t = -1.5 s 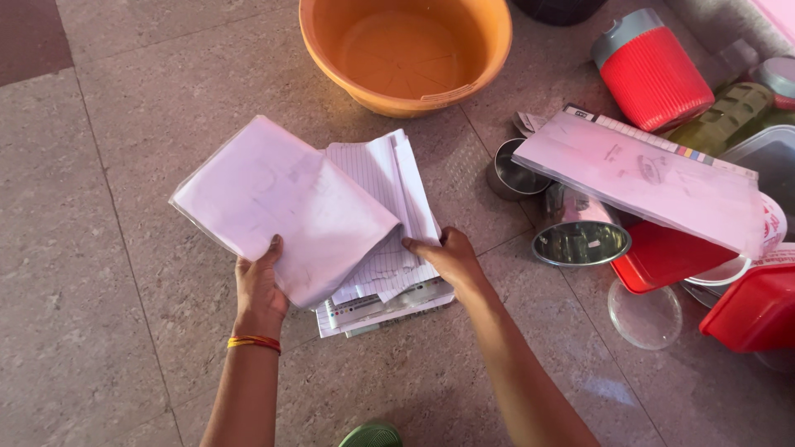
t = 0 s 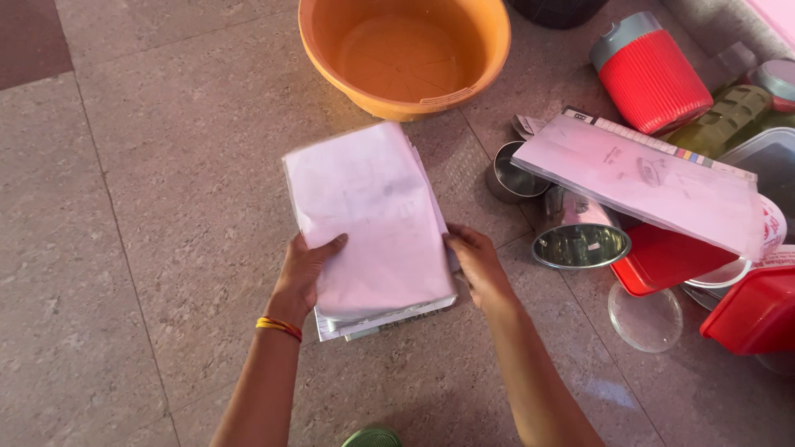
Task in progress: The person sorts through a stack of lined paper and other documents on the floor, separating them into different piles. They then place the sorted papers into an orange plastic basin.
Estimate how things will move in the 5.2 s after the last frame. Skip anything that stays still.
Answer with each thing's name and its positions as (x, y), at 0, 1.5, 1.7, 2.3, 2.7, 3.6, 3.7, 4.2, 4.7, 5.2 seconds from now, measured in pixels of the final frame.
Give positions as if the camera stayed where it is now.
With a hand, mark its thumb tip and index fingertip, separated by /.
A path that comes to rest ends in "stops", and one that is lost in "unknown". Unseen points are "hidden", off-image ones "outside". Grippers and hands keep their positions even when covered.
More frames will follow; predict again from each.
white papers in clear plastic sleeve: (368, 221) (362, 229) (357, 239) (362, 227) stops
clear file folder with color-striped spine: (640, 181) (640, 181) (640, 181) (640, 181) (640, 181) (544, 152) (546, 169) (501, 193) stops
folded newspaper: (528, 125) (528, 125) (528, 125) (528, 125) (528, 125) (528, 125) (528, 125) (528, 125) (575, 134) (672, 78)
left hand: (349, 238)/(330, 223) (411, 208)/(423, 177) (400, 200)/(384, 158) (407, 194)/(398, 154) (420, 209)/(416, 169) (464, 236)/(455, 203) (480, 230)/(465, 195) (440, 219)/(432, 205) (434, 218)/(427, 204) (437, 213)/(430, 200)
right hand: (445, 238)/(442, 222) (398, 248)/(416, 206) (395, 258)/(414, 215) (473, 224)/(481, 181) (647, 240)/(652, 178) (635, 216)/(618, 196) (585, 233)/(561, 208) (574, 185)/(575, 166) (625, 149)/(605, 165) (681, 116)/(710, 98)

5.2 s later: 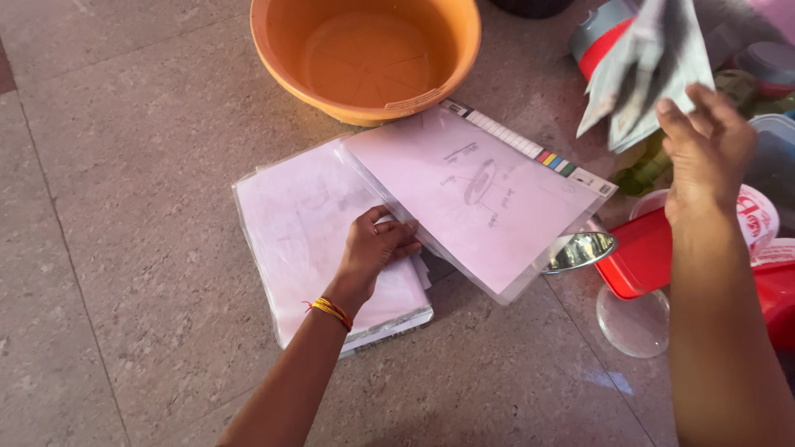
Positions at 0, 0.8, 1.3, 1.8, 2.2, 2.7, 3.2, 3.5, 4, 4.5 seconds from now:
clear file folder with color-striped spine: (476, 199) (504, 192) (504, 192) (485, 147) (459, 111) (357, 175) (346, 231) (339, 245) (344, 250) (295, 261)
folded newspaper: (648, 68) (331, 174) (328, 232) (327, 243) (324, 245) (266, 235) hidden hidden hidden hidden
stack of lined papers and documents: (391, 325) (391, 325) (391, 325) (391, 325) (391, 325) (391, 325) (391, 325) (340, 273) (342, 273) (297, 280)
left hand: (411, 223)/(405, 209) (184, 209)/(267, 172) (271, 230)/(281, 223) (290, 244)/(241, 230) (306, 247)/(249, 232) (286, 256)/(261, 235) (291, 236)/(286, 268) (306, 249)/(267, 258) (305, 254)/(280, 261) (254, 261)/(227, 269)
right hand: (660, 109)/(689, 88) (456, 168)/(437, 159) (422, 216)/(430, 176) (547, 169)/(535, 160) (615, 125)/(620, 112) (447, 176)/(447, 158) (406, 226)/(437, 182) (387, 248)/(426, 186) (389, 260)/(429, 202) (352, 266)/(383, 210)

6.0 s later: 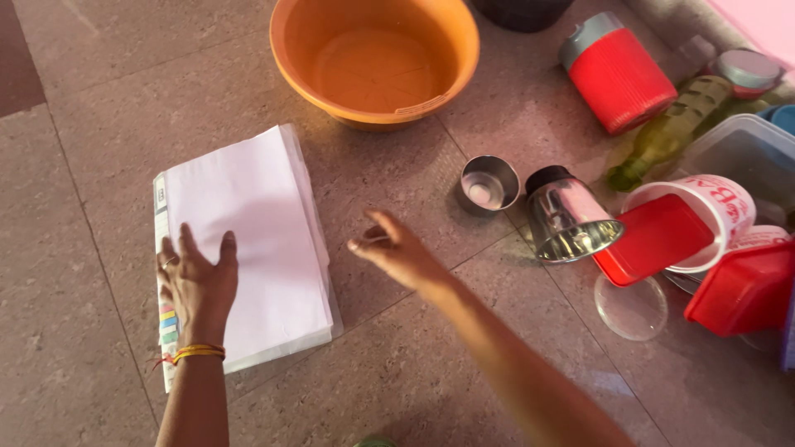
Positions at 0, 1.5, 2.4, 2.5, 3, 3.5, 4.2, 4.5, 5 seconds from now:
clear file folder with color-striped spine: (245, 252) (245, 252) (245, 252) (245, 252) (245, 252) (245, 252) (255, 239) (256, 237) (244, 230)
orange plastic basin: (374, 52) (374, 52) (391, 78) (397, 89) (411, 143) (427, 176) (436, 174) stops
small steel cup: (488, 184) (488, 184) (482, 235) (482, 239) (479, 261) (481, 295) (508, 291) stops
left hand: (233, 237)/(179, 224) (412, 238)/(403, 205) (354, 230)/(344, 203) (355, 233)/(343, 206) (359, 234)/(335, 199) (325, 230)/(313, 204) (219, 273)/(168, 275) (232, 268)/(164, 275) (185, 251)/(168, 231)
right hand: (347, 246)/(361, 217) (493, 165)/(483, 139) (456, 180)/(443, 162) (463, 191)/(452, 172) (477, 254)/(460, 231) (464, 287)/(454, 264) (437, 255)/(425, 233) (435, 258)/(423, 236) (438, 258)/(432, 235)

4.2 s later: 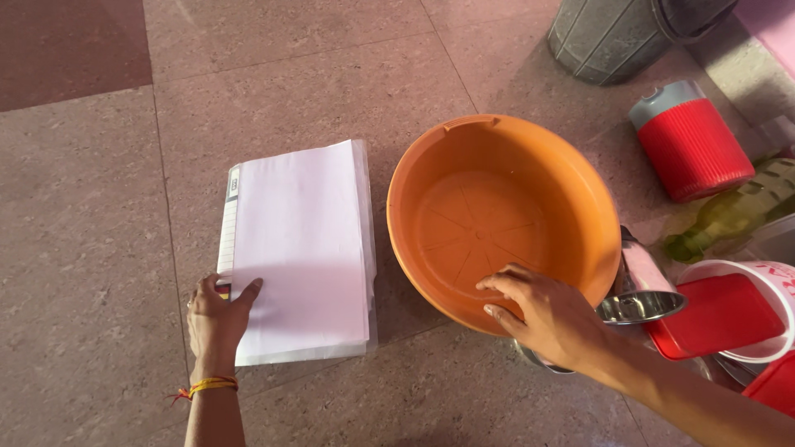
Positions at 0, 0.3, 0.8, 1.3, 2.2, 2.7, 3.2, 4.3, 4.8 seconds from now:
clear file folder with color-striped spine: (298, 252) (300, 251) (296, 248) (193, 156) (497, 97) (496, 106) (492, 142) (505, 145) (505, 145)
folded newspaper: hidden hidden hidden (320, 218) (320, 218) (320, 218) (320, 218) (244, 240) (239, 144)
left hand: (261, 284)/(212, 277) (275, 282)/(209, 277) (240, 264)/(224, 239) (129, 204)/(104, 182) (420, 153)/(413, 139) (435, 163)/(421, 120) (375, 156)/(368, 114) (265, 265)/(252, 236) (196, 179)/(197, 159)
right hand: (492, 312)/(481, 285) (489, 314)/(478, 287) (491, 314)/(485, 287) (498, 298)/(495, 282) (556, 179)/(554, 178) (531, 189)/(548, 160) (540, 200)/(573, 167) (504, 220)/(519, 180) (517, 221)/(531, 185)

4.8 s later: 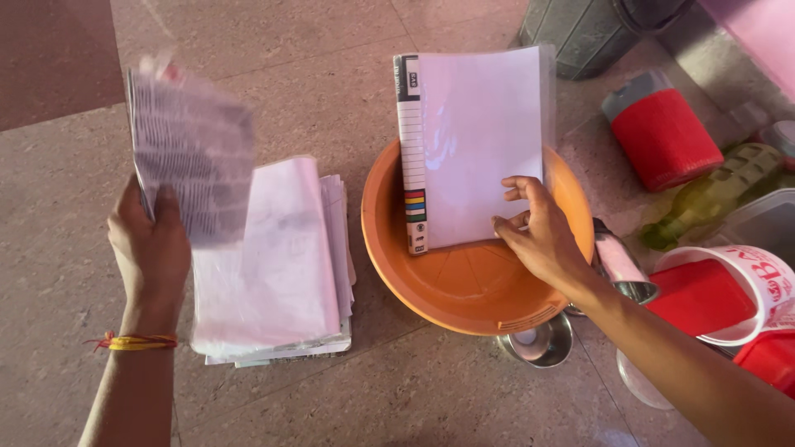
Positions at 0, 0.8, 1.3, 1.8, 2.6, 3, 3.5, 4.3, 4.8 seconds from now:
white papers in clear plastic sleeve: (267, 261) (267, 261) (267, 261) (267, 261) (267, 261) (267, 261) (265, 262) (265, 139) (348, 137)
clear file folder with color-striped spine: (475, 149) (475, 149) (481, 140) (506, 125) (481, 133) (564, 95) stops
folded newspaper: (193, 155) (365, 157) (363, 148) (418, 138) (392, 128) (401, 126) stops
left hand: (168, 192)/(170, 173) (343, 176)/(340, 155) (341, 176)/(342, 157) (406, 159)/(400, 144) (410, 193)/(397, 164) (335, 173)/(334, 164) (323, 255)/(291, 237) (243, 160)/(232, 153) (315, 152)/(305, 144)
right hand: (493, 222)/(505, 185) (457, 221)/(461, 211) (407, 213)/(443, 164) (441, 194)/(459, 155) (436, 221)/(446, 174) (445, 214)/(454, 172) (431, 222)/(439, 180) (443, 223)/(448, 189) (433, 214)/(437, 189)

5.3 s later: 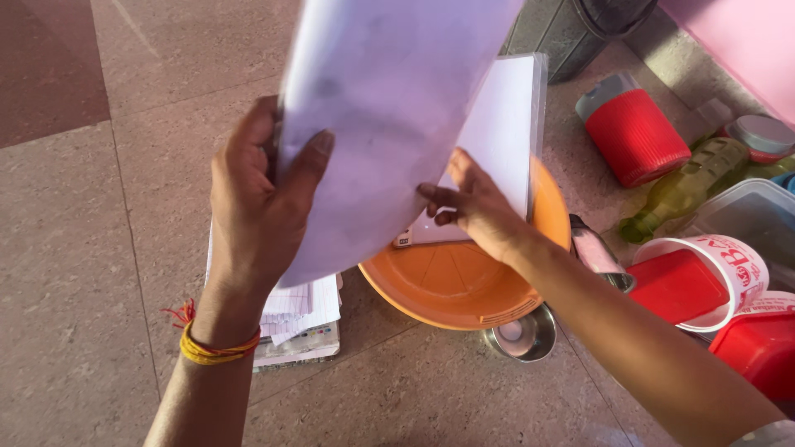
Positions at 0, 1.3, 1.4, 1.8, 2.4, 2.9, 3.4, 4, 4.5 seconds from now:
white papers in clear plastic sleeve: (379, 118) (463, 128) (463, 131) (458, 146) (452, 158) (457, 163) stops
folded sheet of lined paper: (283, 302) (283, 302) (283, 302) (283, 302) (283, 302) (283, 302) (258, 237) (257, 200) (332, 133)
left hand: (322, 140)/(322, 122) (411, 197)/(385, 136) (411, 203)/(388, 138) (409, 215)/(396, 151) (411, 225)/(418, 178) (338, 201)/(326, 156) (325, 258)/(276, 228) (261, 231)/(264, 224) (309, 163)/(311, 149)
right hand: (426, 192)/(442, 150) (507, 167)/(508, 164) (506, 169)/(502, 162) (489, 187)/(508, 148) (483, 199)/(516, 152) (486, 181)/(514, 139) (442, 188)/(457, 137) (423, 213)/(422, 187) (439, 204)/(436, 201)

